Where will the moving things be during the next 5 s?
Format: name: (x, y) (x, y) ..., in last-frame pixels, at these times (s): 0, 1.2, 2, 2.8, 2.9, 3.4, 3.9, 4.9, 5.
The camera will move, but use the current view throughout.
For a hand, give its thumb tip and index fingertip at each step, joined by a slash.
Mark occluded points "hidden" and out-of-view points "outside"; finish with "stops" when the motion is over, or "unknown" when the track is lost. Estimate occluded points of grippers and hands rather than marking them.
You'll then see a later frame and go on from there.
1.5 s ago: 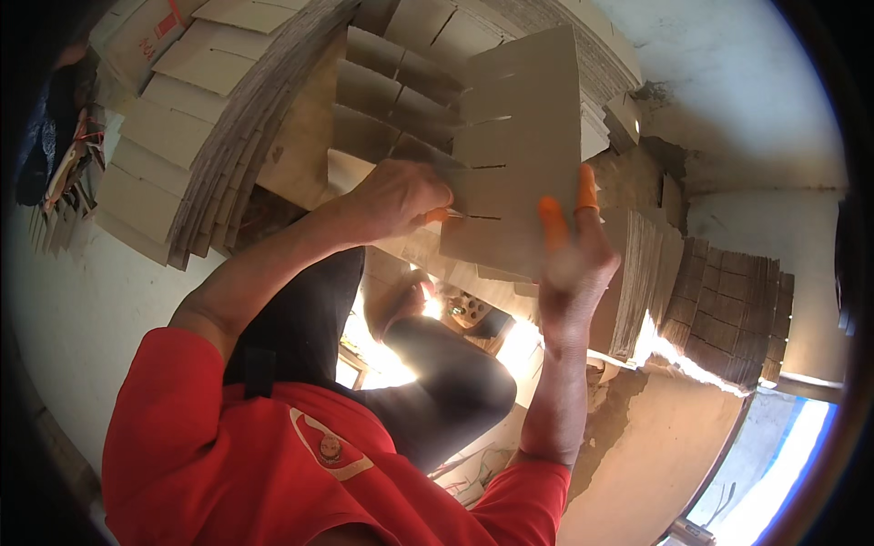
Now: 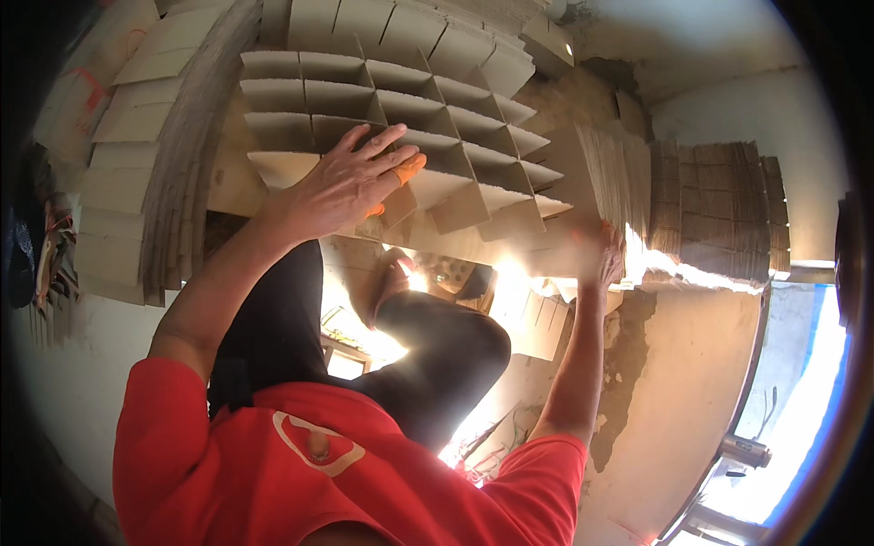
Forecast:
cardboard divider grid: (403, 136) (325, 121) (293, 118) (383, 111) (377, 114) (377, 114) (387, 99) hidden hidden
short slotted cardboard sheet: (380, 120) (400, 229) (391, 207) (371, 94) (383, 105) (391, 109) hidden hidden hidden
short slotted cardboard sheet: (567, 191) (434, 74) (360, 82) (327, 101) (325, 107) (323, 100) hidden hidden hidden
short slotted cardboard sheet: hidden hidden hidden hidden hidden hidden (546, 177) (644, 108) (653, 102)
left hand: (379, 199)/(420, 158) (305, 163)/(302, 152) (311, 162)/(309, 151) (312, 158)/(310, 147) (316, 158)/(314, 148) (317, 142)/(332, 89) (329, 94)/(349, 78) (354, 47)/(353, 24) (379, 46)/(380, 22)
right hand: (576, 233)/(605, 221) (504, 107)/(526, 57) (400, 84)/(406, 48) (336, 147)/(334, 91) (327, 166)/(320, 103) (455, 98)/(503, 66) (487, 166)/(492, 138) (618, 198)/(622, 206) (622, 194)/(624, 201)

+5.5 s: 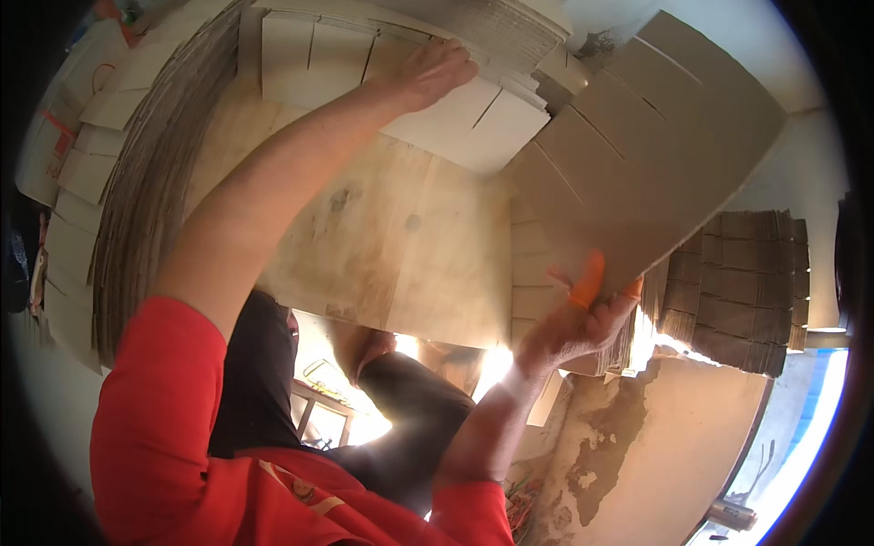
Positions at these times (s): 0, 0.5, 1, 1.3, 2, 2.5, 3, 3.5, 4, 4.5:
short slotted cardboard sheet: (642, 157) (608, 131) (555, 145) (522, 142) (567, 137) (573, 137) (579, 136) (569, 137) (555, 149) (558, 146)
long slotted cardboard strip: (396, 89) (376, 117) (392, 150) (383, 160) (403, 239) (403, 243) (404, 244) (399, 247) (398, 247) (399, 256)
long slotted cardboard strip: hidden (399, 78) (399, 78) (399, 78) (385, 81) (376, 99) (377, 96) (370, 102) (380, 123) (405, 208)
left hand: (450, 78)/(458, 73) (440, 126)/(445, 129) (482, 187)/(482, 187) (471, 213)/(472, 208) (449, 82)/(464, 65) (439, 97)/(449, 93) (451, 88)/(475, 79) (441, 111)/(449, 113) (466, 144)/(467, 147) (485, 128)/(484, 91)
right hand: (603, 261)/(627, 247) (566, 249)/(623, 229) (527, 242)/(567, 212) (523, 239)/(577, 205) (525, 252)/(575, 217) (529, 267)/(587, 221) (536, 271)/(588, 225) (532, 272)/(582, 222) (525, 265)/(566, 222) (527, 269)/(568, 230)

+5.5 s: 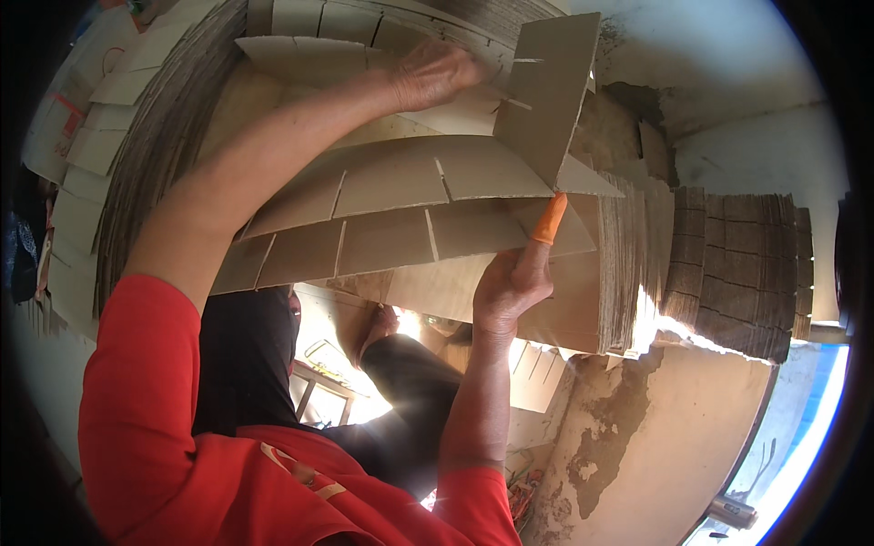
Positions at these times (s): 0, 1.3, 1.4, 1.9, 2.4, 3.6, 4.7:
short slotted cardboard sheet: (546, 123) (536, 123) (538, 122) (534, 122) (531, 130) (504, 187) (507, 270)
long slotted cardboard strip: (396, 239) (396, 241) (396, 241) (391, 250) (390, 242) (377, 260) (376, 255)
long slotted cardboard strip: (396, 175) (395, 192) (395, 192) (390, 202) (391, 188) (377, 227) (378, 210)
long slotted cardboard strip: (376, 71) (398, 140) (400, 140) (391, 155) (392, 156) (378, 206) (324, 149)
long slotted cardboard strip: hidden (378, 54) (379, 51) (375, 55) (370, 70) (361, 98) (347, 87)
short slotted cardboard sheet: hidden hidden hidden hidden hidden (568, 269) (603, 220)
left hand: (451, 74)/(458, 74) (455, 50)/(468, 45) (456, 48)/(462, 47) (453, 55)/(462, 53) (468, 66)/(474, 62) (453, 115)/(452, 108) (315, 239)/(314, 227)
right hand: (520, 252)/(559, 201) (513, 267)/(551, 203) (513, 266)/(551, 203) (512, 272)/(549, 207) (508, 264)/(542, 206) (499, 288)/(517, 230) (613, 281)/(629, 285)

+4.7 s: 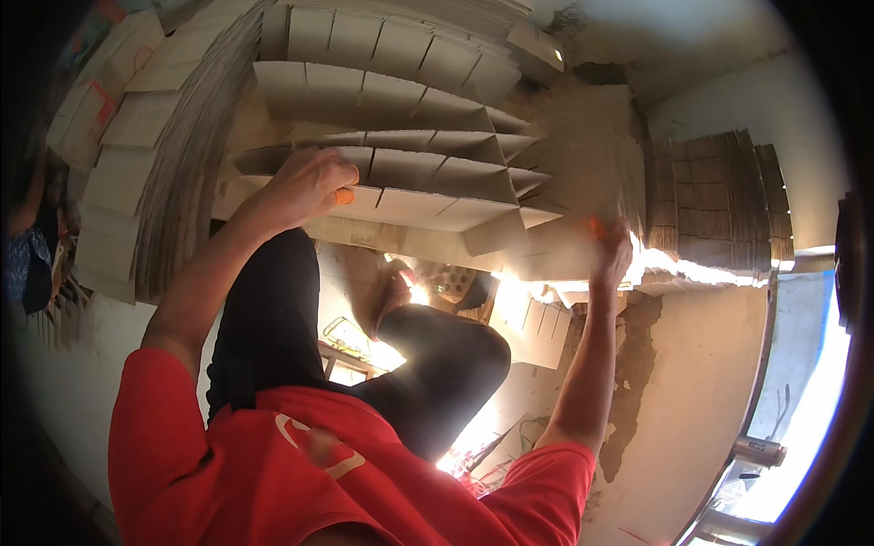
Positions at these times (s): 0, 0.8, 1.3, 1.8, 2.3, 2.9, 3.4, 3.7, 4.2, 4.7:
short slotted cardboard sheet: (503, 171) hidden hidden hidden hidden (494, 148) stops
long slotted cardboard strip: (396, 207) (377, 197) (392, 205) (380, 191) stops
long slotted cardboard strip: (396, 169) (382, 163) (400, 163) (383, 155) (378, 151) stops
long slotted cardboard strip: (399, 141) (399, 141) (399, 141) (399, 141) (376, 115) (379, 117) (383, 115) (372, 118) stops
long slotted cardboard strip: (389, 100) (389, 100) (389, 100) (389, 100) (389, 100) (389, 100) (389, 100) (382, 95) (367, 85) (367, 85)
short slotted cardboard sheet: (580, 171) (520, 126) (493, 126) (495, 124) (481, 126) (451, 126) (446, 126) (441, 139) (444, 147) (444, 147)
short slotted cardboard sheet: hidden hidden hidden hidden hidden hidden hidden hidden (563, 201) (588, 156)
left hand: (346, 194)/(345, 183) (367, 154)/(370, 140) (386, 201)/(395, 178) (404, 166)/(406, 151) (386, 106)/(381, 103) (384, 103)/(384, 101) (393, 102)/(393, 96) (400, 70)/(401, 61) (333, 138)/(337, 110) (321, 170)/(322, 144)
right hand: (597, 222)/(612, 226) (582, 189)/(596, 147) (547, 177)/(565, 136) (544, 172)/(565, 131) (532, 172)/(549, 129) (487, 177)/(494, 127) (480, 177)/(486, 134) (456, 202)/(462, 160) (575, 233)/(599, 219) (618, 207)/(635, 214)

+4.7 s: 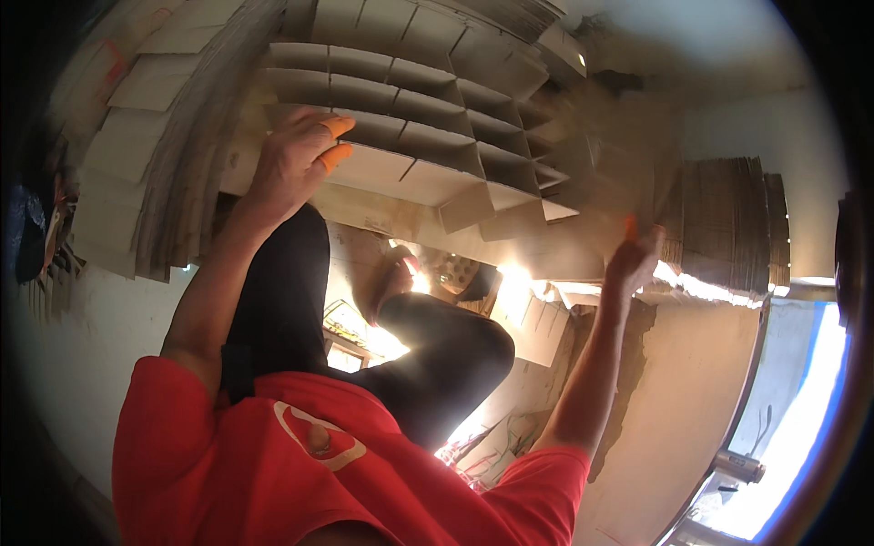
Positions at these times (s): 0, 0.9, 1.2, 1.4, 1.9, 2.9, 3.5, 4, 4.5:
long slotted cardboard strip: (403, 175) (392, 179) (394, 174) (394, 175) (390, 173) (398, 171) (352, 169) (342, 169) (344, 163)
short slotted cardboard sheet: (608, 164) (447, 89) (421, 95) (406, 98) (400, 113) (400, 196) stops
short slotted cardboard sheet: hidden hidden hidden hidden hidden (617, 158) (400, 67) (353, 82) (345, 86)
left hand: (346, 150)/(351, 123) (365, 163)/(373, 152) (368, 161)/(376, 150) (369, 160)/(378, 150) (370, 156)/(374, 150) (322, 150)/(328, 117) (329, 150)/(330, 136) (331, 147)/(330, 139) (330, 142)/(335, 133)
right hand: (631, 217)/(646, 225) (501, 121)/(516, 62) (464, 128)/(473, 69) (438, 140)/(450, 77) (421, 168)/(425, 125) (641, 218)/(654, 222) (451, 88)/(471, 32) (379, 102)/(386, 49) (361, 126)/(366, 81)

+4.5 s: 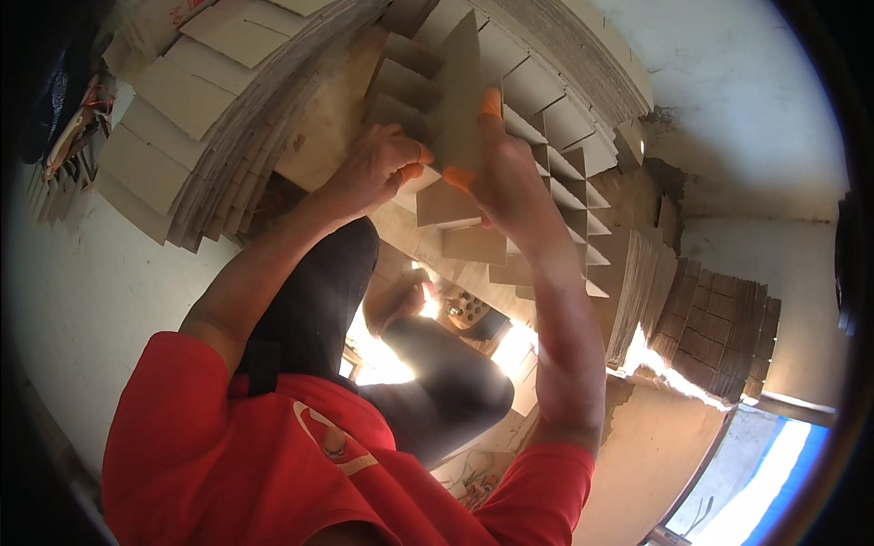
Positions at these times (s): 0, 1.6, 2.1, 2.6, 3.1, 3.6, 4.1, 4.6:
short slotted cardboard sheet: hidden (591, 293) (580, 282) (641, 270) (653, 215) (657, 215) (646, 215) (618, 204)
long slotted cardboard strip: hidden (517, 96) (517, 96) (517, 96) (514, 98) (508, 99) (479, 121) (497, 170)
left hand: (416, 168)/(425, 161) (319, 39)/(339, 13) (247, 64)/(243, 49) (430, 91)/(432, 67) (547, 106)/(566, 96) (547, 112)/(559, 116) (535, 161)/(542, 168) (547, 232)/(556, 230)
right hand: (461, 170)/(479, 126) (610, 276)/(644, 265) (592, 312)/(619, 306) (641, 312)/(654, 319) (634, 264)/(661, 264) (635, 256)/(665, 256) (628, 251)/(664, 248) (597, 238)/(608, 238)

